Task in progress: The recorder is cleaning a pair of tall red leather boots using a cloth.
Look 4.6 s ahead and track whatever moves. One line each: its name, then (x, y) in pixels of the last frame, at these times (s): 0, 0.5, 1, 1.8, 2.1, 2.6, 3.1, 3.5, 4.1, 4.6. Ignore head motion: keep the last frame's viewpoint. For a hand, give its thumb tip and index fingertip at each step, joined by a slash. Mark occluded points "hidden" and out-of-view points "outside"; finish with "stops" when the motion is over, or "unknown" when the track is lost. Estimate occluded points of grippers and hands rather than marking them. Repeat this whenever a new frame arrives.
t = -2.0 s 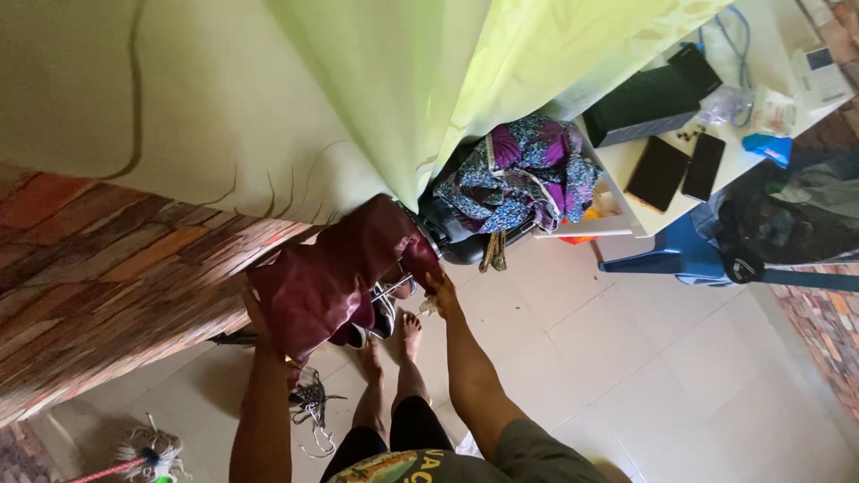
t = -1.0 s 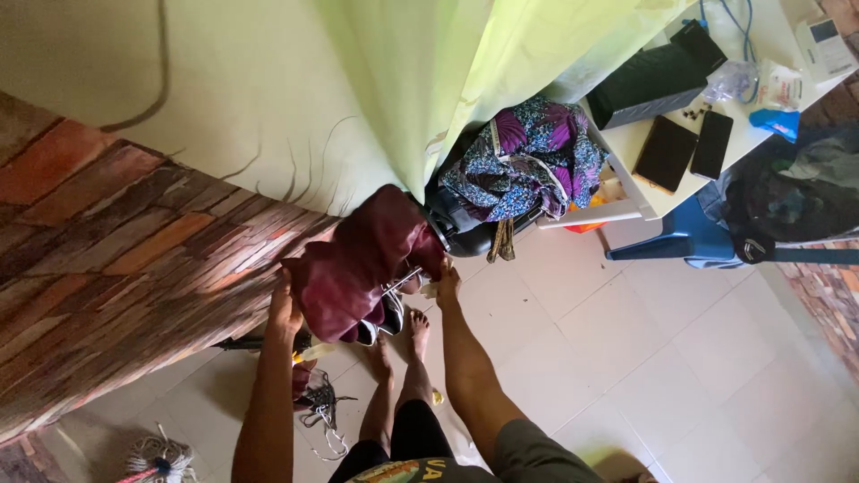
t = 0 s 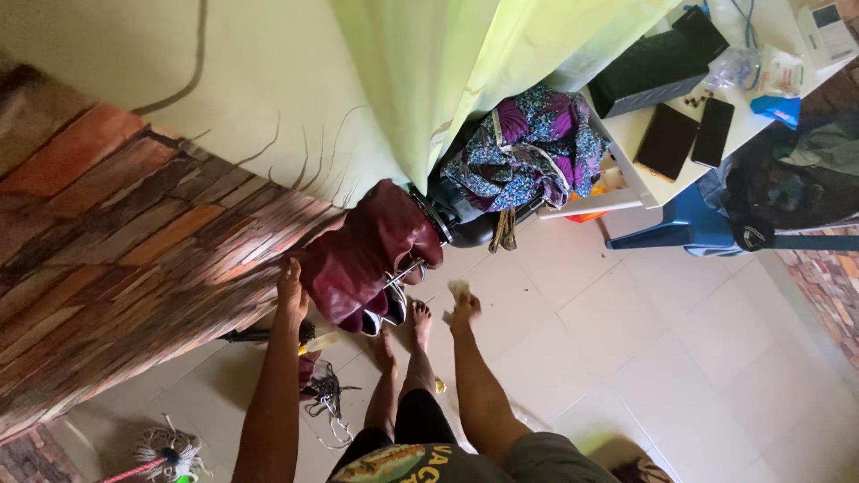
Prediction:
tall red leather boot: (365, 252) (374, 247) (467, 211) (467, 252) stops
tall red leather boot: (307, 372) (307, 372) (307, 372) (307, 372) (307, 372) (307, 372) (307, 372) (307, 372) (307, 372) (285, 408)
beige cleaning cloth: (459, 291) (471, 336) (480, 319) (480, 314) (395, 358) outside outside outside (332, 419) (300, 441)
left hand: (292, 258)/(302, 259) (323, 251)/(306, 248) (464, 144)/(450, 140) (352, 335)/(352, 326) (343, 395)/(341, 366) outside outside outside outside outside
right hand: (464, 291)/(464, 293) (479, 332)/(476, 336) (491, 312)/(487, 315) (488, 308)/(486, 294) (412, 359)/(406, 339) outside outside outside (315, 402)/(332, 389) (297, 429)/(296, 425)

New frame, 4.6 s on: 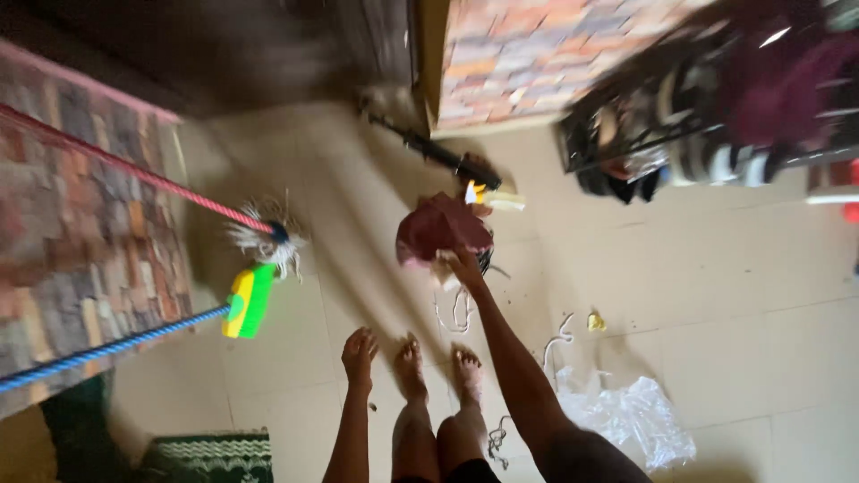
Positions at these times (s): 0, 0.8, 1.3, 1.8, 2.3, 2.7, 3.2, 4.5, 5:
tall red leather boot: (440, 232) (696, 453) outside outside outside outside outside outside outside
beige cleaning cloth: (444, 272) outside outside outside hidden hidden hidden outside hidden
left hand: (367, 333)/(365, 326) (551, 366)/(683, 356) outside outside outside outside outside unknown
right hand: (449, 256)/(445, 255) outside outside outside unknown

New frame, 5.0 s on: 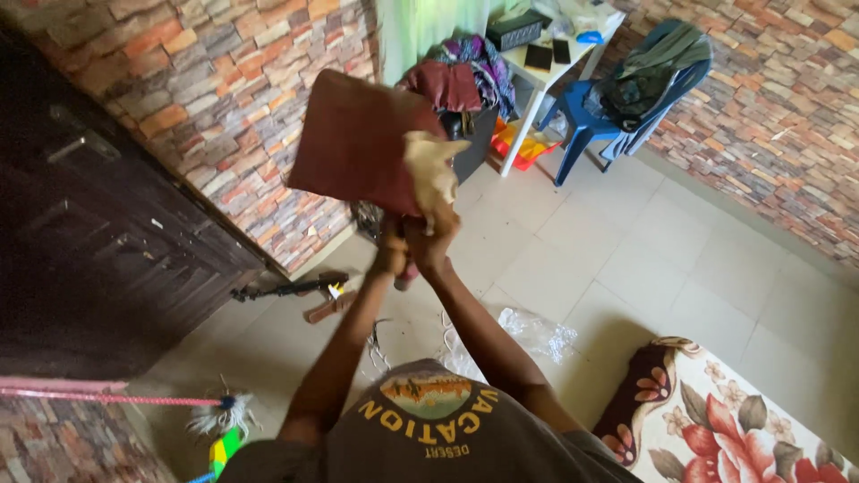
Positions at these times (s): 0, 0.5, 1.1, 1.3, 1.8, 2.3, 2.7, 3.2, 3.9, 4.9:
tall red leather boot: (365, 150) (371, 149) (388, 180) (402, 168) (388, 170) (378, 150) (403, 177) (363, 181) (387, 174) (389, 178)
beige cleaning cloth: (431, 168) (409, 152) (422, 149) (452, 126) (473, 215) (427, 187) (455, 251) (419, 194) (422, 222) (408, 223)
left hand: (329, 199)/(360, 165) (360, 220)/(390, 219) (377, 213)/(408, 199) (379, 200)/(406, 185) (344, 185)/(378, 171) (358, 196)/(402, 180) (362, 189)/(393, 169) (410, 230)/(415, 211) (350, 205)/(395, 186) (348, 200)/(407, 188)
right hand: (404, 214)/(410, 196) (388, 197)/(397, 145) (391, 206)/(408, 151) (445, 162)/(455, 134) (470, 245)/(464, 233) (400, 220)/(408, 193) (404, 273)/(427, 241) (406, 225)/(422, 214) (406, 251)/(404, 223) (394, 261)/(388, 225)

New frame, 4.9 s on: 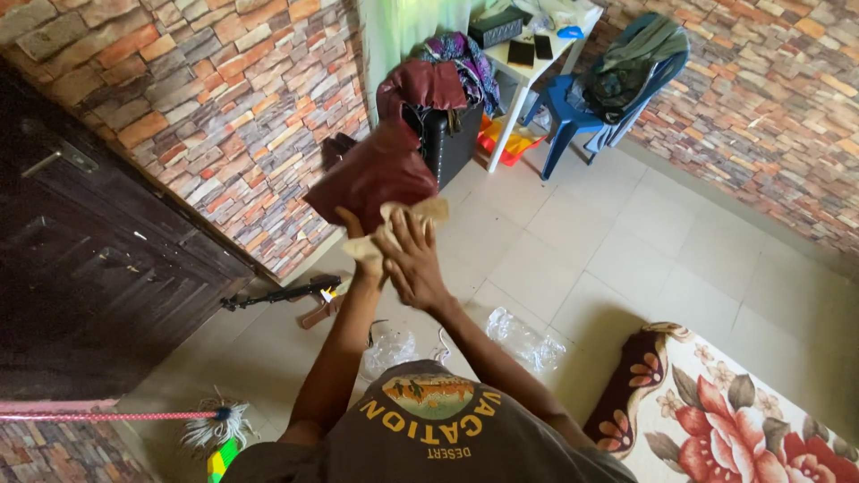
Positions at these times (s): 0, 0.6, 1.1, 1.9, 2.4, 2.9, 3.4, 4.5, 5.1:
tall red leather boot: (378, 181) (379, 190) (388, 189) (393, 210) (402, 214) (401, 216) (395, 216) (413, 243) (407, 256)
beige cleaning cloth: (400, 225) (433, 250) (433, 253) (421, 234) (470, 215) (450, 202) (450, 214) (474, 238) (472, 282)
left hand: (338, 204)/(398, 190) (322, 199)/(362, 167) (332, 202)/(369, 163) (391, 239)/(413, 229) (391, 234)/(398, 208) (400, 240)/(409, 222) (393, 237)/(401, 214) (391, 249)/(397, 225) (363, 223)/(389, 216)
right hand: (387, 265)/(380, 229) (422, 289)/(418, 276) (399, 276)/(424, 247) (409, 295)/(403, 253) (453, 229)/(464, 206) (409, 252)/(420, 224) (422, 246)/(443, 209) (470, 233)/(470, 217) (468, 296)/(457, 267)

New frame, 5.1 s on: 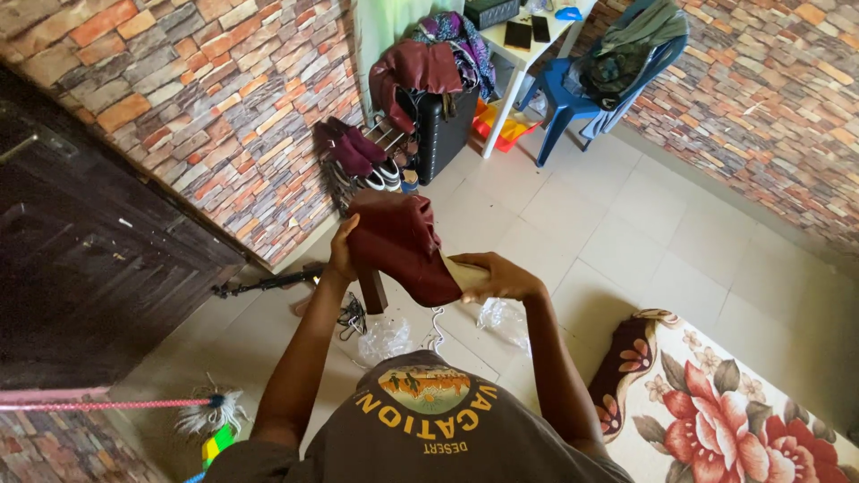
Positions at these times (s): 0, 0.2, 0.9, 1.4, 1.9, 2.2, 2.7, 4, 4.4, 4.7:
tall red leather boot: (400, 248) (403, 247) (483, 262) (412, 221) (384, 221) (403, 221) (386, 206) (388, 246) stops
beige cleaning cloth: (466, 275) (459, 278) (465, 262) (427, 268) (418, 241) (434, 173) (425, 235) (433, 230) (411, 235) (417, 224)
left hand: (355, 214)/(382, 207) (362, 206)/(383, 202) (452, 256)/(476, 274) (453, 252)/(474, 263) (407, 292)/(420, 286) (375, 300)/(384, 283) (440, 232)/(432, 210) (376, 239)/(418, 220) (378, 242)/(393, 230) (375, 241)/(397, 228)
right hand: (461, 289)/(451, 260) (446, 308)/(446, 262) (414, 269)/(423, 248) (406, 307)/(420, 261) (423, 271)/(431, 228) (436, 199)/(441, 169) (432, 262)/(434, 218) (434, 214)/(461, 192) (406, 219)/(410, 178) (389, 258)/(394, 211)

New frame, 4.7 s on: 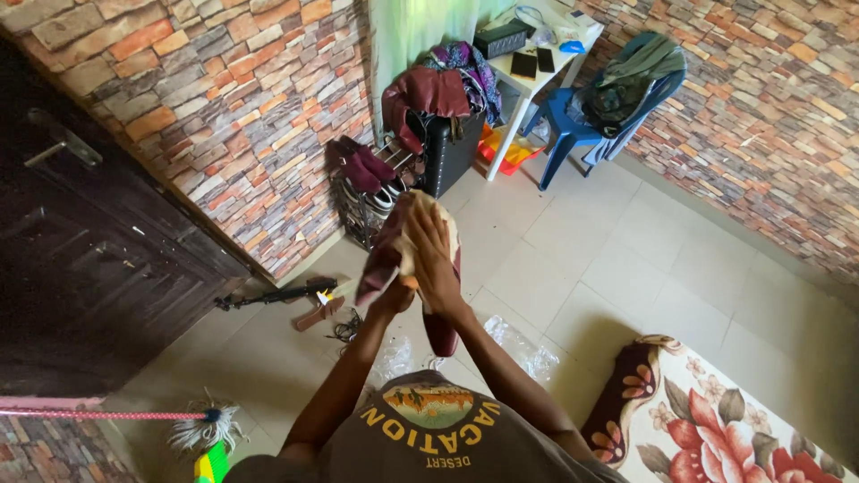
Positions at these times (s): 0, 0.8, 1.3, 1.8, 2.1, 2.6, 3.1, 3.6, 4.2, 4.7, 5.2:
tall red leather boot: (396, 252) (409, 246) (407, 249) (402, 247) (420, 229) (389, 235) (392, 227) (390, 235) (368, 210) (383, 210) (378, 200)
beige cleaning cloth: (425, 235) (447, 229) (451, 238) (445, 216) (412, 239) (437, 203) (397, 269) (411, 234) (411, 247) (412, 259) (430, 206)
left hand: (382, 253)/(404, 241) (413, 267)/(412, 243) (351, 245)/(378, 222) (386, 255)/(404, 265) (369, 245)/(404, 226) (375, 240)/(406, 220) (360, 240)/(402, 223) (360, 252)/(402, 229) (430, 258)/(425, 234) (355, 229)/(392, 211) (368, 231)/(403, 215)
right hand: (398, 268)/(404, 222) (453, 217)/(442, 226) (455, 226)/(446, 232) (419, 227)/(435, 189) (402, 274)/(406, 228) (407, 217)/(424, 177) (386, 288)/(382, 250) (405, 243)/(416, 207) (419, 261)/(423, 239) (385, 274)/(398, 223) (411, 216)/(425, 172)

